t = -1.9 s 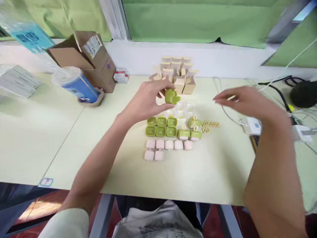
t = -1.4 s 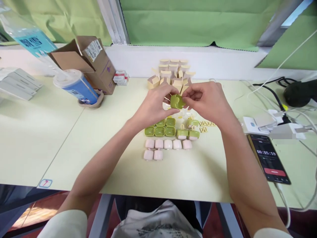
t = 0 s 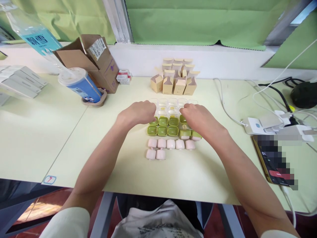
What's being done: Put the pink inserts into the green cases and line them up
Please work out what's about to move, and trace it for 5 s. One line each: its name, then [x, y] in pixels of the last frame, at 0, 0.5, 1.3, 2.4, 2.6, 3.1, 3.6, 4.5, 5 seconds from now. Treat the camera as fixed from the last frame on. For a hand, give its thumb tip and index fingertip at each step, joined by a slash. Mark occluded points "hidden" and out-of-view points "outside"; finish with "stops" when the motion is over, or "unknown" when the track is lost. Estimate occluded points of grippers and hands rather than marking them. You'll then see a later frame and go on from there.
green case: [185, 133] [185, 133] [185, 133] [185, 133] [185, 133] [185, 133] [185, 133] [185, 133] [183, 100]
pink insert: [185, 138] [185, 138] [185, 138] [185, 138] [185, 138] [185, 138] [185, 138] [180, 116] [177, 101]
yellow loop clip: [185, 127] [185, 127] [185, 127] [185, 127] [185, 127] [185, 127] [185, 127] [187, 129] [192, 99]
left hand: [152, 119]/[148, 121] [152, 121]/[150, 121] [153, 103]/[157, 104] [162, 107]/[169, 99] [163, 108]/[169, 100] [155, 101]/[159, 94] [151, 106]/[150, 98] [157, 99]/[160, 95] [186, 107]/[188, 93]
right hand: [194, 116]/[186, 119] [193, 114]/[187, 119] [185, 108]/[180, 108] [176, 107]/[169, 97] [177, 108]/[168, 95] [196, 102]/[188, 100] [195, 108]/[191, 110] [192, 127]/[189, 131] [190, 99]/[193, 98]

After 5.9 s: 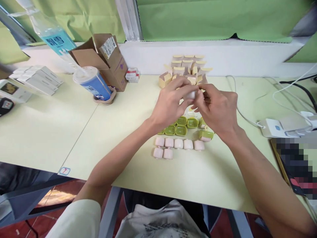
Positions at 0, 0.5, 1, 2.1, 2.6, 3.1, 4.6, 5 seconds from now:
green case: [198, 88] [198, 90] [234, 67] [216, 76] [214, 78] [201, 85] [191, 89] [193, 89]
pink insert: [191, 95] [189, 89] hidden [182, 155] [181, 155] stops
left hand: [190, 96]/[200, 92] [198, 94]/[196, 84] [188, 158]/[205, 162] [177, 164]/[188, 160] [173, 161]/[187, 158] [201, 106]/[203, 73] [199, 81]/[194, 93] [201, 84]/[194, 93]
right hand: [197, 90]/[192, 90] [197, 85]/[198, 81] [239, 55]/[234, 55] [212, 70]/[213, 65] [213, 72]/[211, 70] [207, 84]/[203, 77] [199, 90]/[200, 92] [200, 91]/[200, 92]

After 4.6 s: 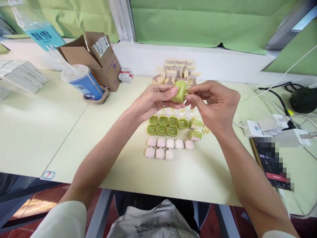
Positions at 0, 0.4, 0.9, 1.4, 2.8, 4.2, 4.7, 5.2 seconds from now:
green case: [179, 92] [181, 92] [176, 99] [178, 105] [186, 133] stops
green case: [197, 124] [197, 124] [197, 124] [197, 124] [197, 124] [197, 124] [196, 123] [201, 105]
pink insert: [197, 127] [197, 127] [197, 127] [197, 127] [197, 127] [197, 127] [196, 127] [193, 106]
yellow loop clip: [187, 93] [187, 95] [179, 99] [202, 92] [208, 112] hidden hidden hidden
yellow loop clip: hidden hidden hidden hidden hidden hidden [197, 117] [210, 104]
left hand: [186, 85]/[182, 96] [187, 88]/[183, 96] [179, 107]/[180, 96] [177, 113]/[181, 105] [179, 125]/[185, 126] [151, 115]/[150, 113] [158, 115]/[154, 113] [183, 117]/[184, 103]
right hand: [186, 93]/[187, 95] [187, 94]/[187, 95] [184, 100]/[180, 100] [198, 96]/[203, 96] [208, 114]/[208, 117] [201, 113]/[197, 114] [200, 116]/[198, 120] [209, 102]/[214, 104]

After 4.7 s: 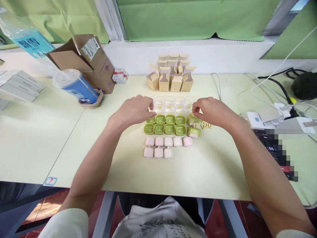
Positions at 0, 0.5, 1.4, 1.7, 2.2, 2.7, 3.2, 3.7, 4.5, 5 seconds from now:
green case: [194, 119] [192, 101] [182, 98] [182, 98] [182, 97] [182, 96] [203, 83] [202, 89] [179, 101] [176, 100]
pink insert: [194, 124] [184, 103] [176, 102] [177, 103] [175, 103] [175, 96] [182, 122] [180, 135] [177, 153] [177, 153]
yellow loop clip: [194, 113] [203, 99] hidden hidden hidden hidden hidden hidden hidden [184, 101]
left hand: [154, 114]/[150, 113] [177, 114]/[177, 100] unknown
right hand: [197, 112]/[195, 116] [202, 97]/[208, 99] [180, 98]/[174, 90] [181, 102]/[172, 87] [183, 101]/[174, 87] [185, 91]/[181, 82] [198, 84]/[201, 76] [192, 90]/[192, 81] [181, 102]/[181, 92] [182, 100]/[185, 98]

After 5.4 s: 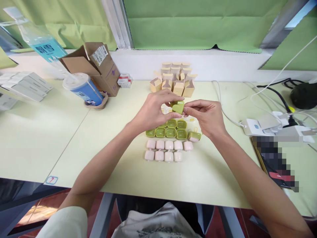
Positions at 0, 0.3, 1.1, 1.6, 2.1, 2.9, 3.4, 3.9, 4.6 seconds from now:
green case: [178, 107] [182, 102] [181, 106] [184, 112] [186, 122] [206, 120] [192, 125] stops
yellow loop clip: hidden hidden hidden [175, 117] [174, 119] [160, 110] [159, 112] [158, 112] [189, 110]
left hand: [186, 116]/[185, 102] [189, 113]/[182, 97] [186, 116]/[178, 110] [183, 116]/[176, 113] [180, 120]/[172, 119] [159, 117]/[160, 115] [159, 118]/[161, 117] [159, 119]/[161, 117] [198, 115]/[184, 111]
right hand: [181, 109]/[185, 106] [181, 113]/[188, 110] [178, 115]/[184, 102] [183, 121]/[184, 110] [186, 134]/[198, 126] [213, 125]/[209, 130] [198, 130]/[197, 132] unknown

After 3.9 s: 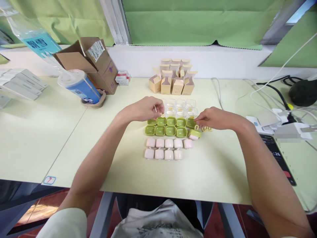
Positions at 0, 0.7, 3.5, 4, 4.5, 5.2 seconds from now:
yellow loop clip: [158, 110] [190, 108] hidden hidden hidden hidden
black smartphone: [277, 159] [277, 159] hidden hidden [268, 156] [271, 162]
left hand: [159, 117]/[161, 115] [199, 112]/[185, 109] [175, 107]/[183, 109] [174, 106]/[181, 107] [172, 104]/[180, 106] [171, 103]/[178, 106]

